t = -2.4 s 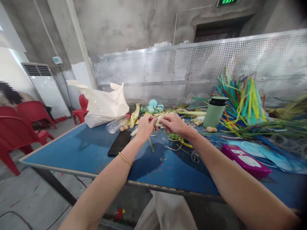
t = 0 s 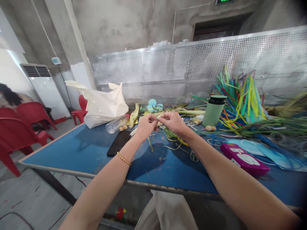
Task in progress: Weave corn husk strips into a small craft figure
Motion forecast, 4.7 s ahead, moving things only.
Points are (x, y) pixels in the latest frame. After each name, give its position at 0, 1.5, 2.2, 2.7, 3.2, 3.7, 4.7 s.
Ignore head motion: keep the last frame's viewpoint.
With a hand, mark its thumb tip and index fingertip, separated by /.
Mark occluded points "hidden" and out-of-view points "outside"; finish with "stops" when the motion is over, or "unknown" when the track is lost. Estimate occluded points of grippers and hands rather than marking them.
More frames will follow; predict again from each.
left hand: (158, 122)/(157, 122) (155, 120)/(155, 119) (157, 122)/(158, 120) (154, 119)/(153, 118) (150, 116)/(148, 117) (151, 116)/(151, 118) (151, 117)/(151, 119)
right hand: (159, 119)/(160, 122) (158, 120)/(157, 122) (157, 118)/(158, 121) (157, 118)/(156, 119) (159, 117)/(159, 120) (163, 117)/(161, 119) (165, 115)/(164, 117)

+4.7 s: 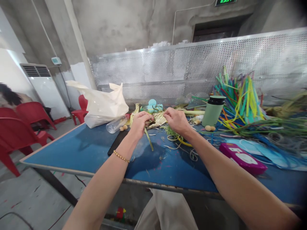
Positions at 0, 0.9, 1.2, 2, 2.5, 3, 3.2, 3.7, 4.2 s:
small woven corn husk figure: (156, 119) (160, 126) (160, 125) (160, 123) (159, 120) stops
left hand: (151, 117)/(151, 119) (164, 125)/(163, 127) (162, 123)/(162, 125) (161, 124)/(160, 120) (161, 124)/(160, 117) (159, 123)/(158, 123) (160, 122)/(158, 120) stops
right hand: (165, 116)/(164, 117) (162, 113)/(163, 116) (164, 113)/(166, 115) (166, 116)/(165, 119) (160, 119)/(161, 122) (157, 120)/(159, 122) (157, 121)/(159, 123) (158, 121)/(161, 122) (158, 121)/(159, 124)

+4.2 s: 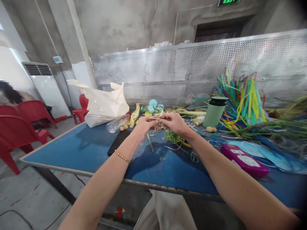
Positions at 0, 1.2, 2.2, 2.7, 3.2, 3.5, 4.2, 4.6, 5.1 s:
left hand: (161, 122)/(159, 120) (163, 123)/(160, 123) (159, 122)/(156, 121) (161, 122)/(159, 121) (155, 118)/(153, 117) (160, 119)/(156, 118) (158, 120)/(156, 120) (154, 122)/(154, 124) (154, 118)/(154, 119)
right hand: (159, 121)/(160, 124) (162, 126)/(161, 127) (160, 121)/(159, 123) (162, 121)/(161, 121) (163, 122)/(164, 124) (157, 123)/(160, 125) (163, 115)/(170, 122) (165, 117)/(172, 123) (156, 122)/(161, 126)

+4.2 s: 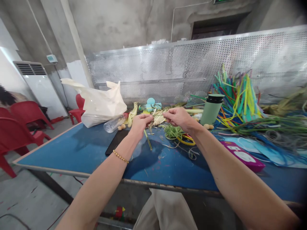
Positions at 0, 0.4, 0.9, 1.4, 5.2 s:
scissors with yellow and red handles: (182, 139) (182, 139) (182, 139) (182, 139) (228, 109)
right hand: (160, 114)/(167, 120) (162, 115)/(170, 121) (153, 121)/(159, 125) (161, 122)/(163, 125) (220, 102)/(222, 98)

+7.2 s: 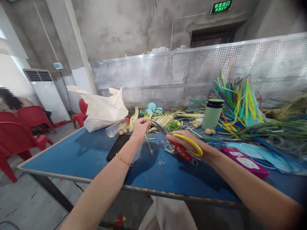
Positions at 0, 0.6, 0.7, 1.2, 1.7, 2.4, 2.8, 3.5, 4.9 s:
scissors with yellow and red handles: (175, 139) (172, 140) (172, 140) (172, 139) (171, 139) (175, 137) (173, 139) (171, 132) (172, 129)
right hand: (167, 136)/(174, 145) (165, 133)/(164, 141) (165, 133)/(163, 142) (165, 133)/(164, 140) (162, 134)/(172, 143) (171, 136)/(173, 133) (166, 139)/(168, 138) (172, 135)/(171, 131) (176, 134)/(175, 129)

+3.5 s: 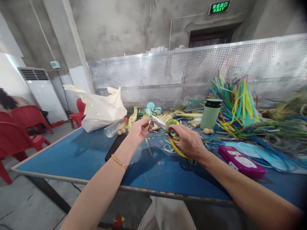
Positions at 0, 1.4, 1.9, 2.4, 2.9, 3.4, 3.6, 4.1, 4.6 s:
scissors with yellow and red handles: (170, 132) (171, 129) stops
left hand: (150, 119)/(149, 119) (155, 122)/(155, 121) (153, 120)/(152, 120) (151, 119)/(150, 120) (150, 120)/(150, 120) (151, 120)/(151, 121) (152, 120)/(150, 121) (152, 120)/(150, 121) (155, 123)/(152, 123)
right hand: (171, 135)/(170, 131) (175, 133)/(174, 128) (176, 131)/(176, 124) stops

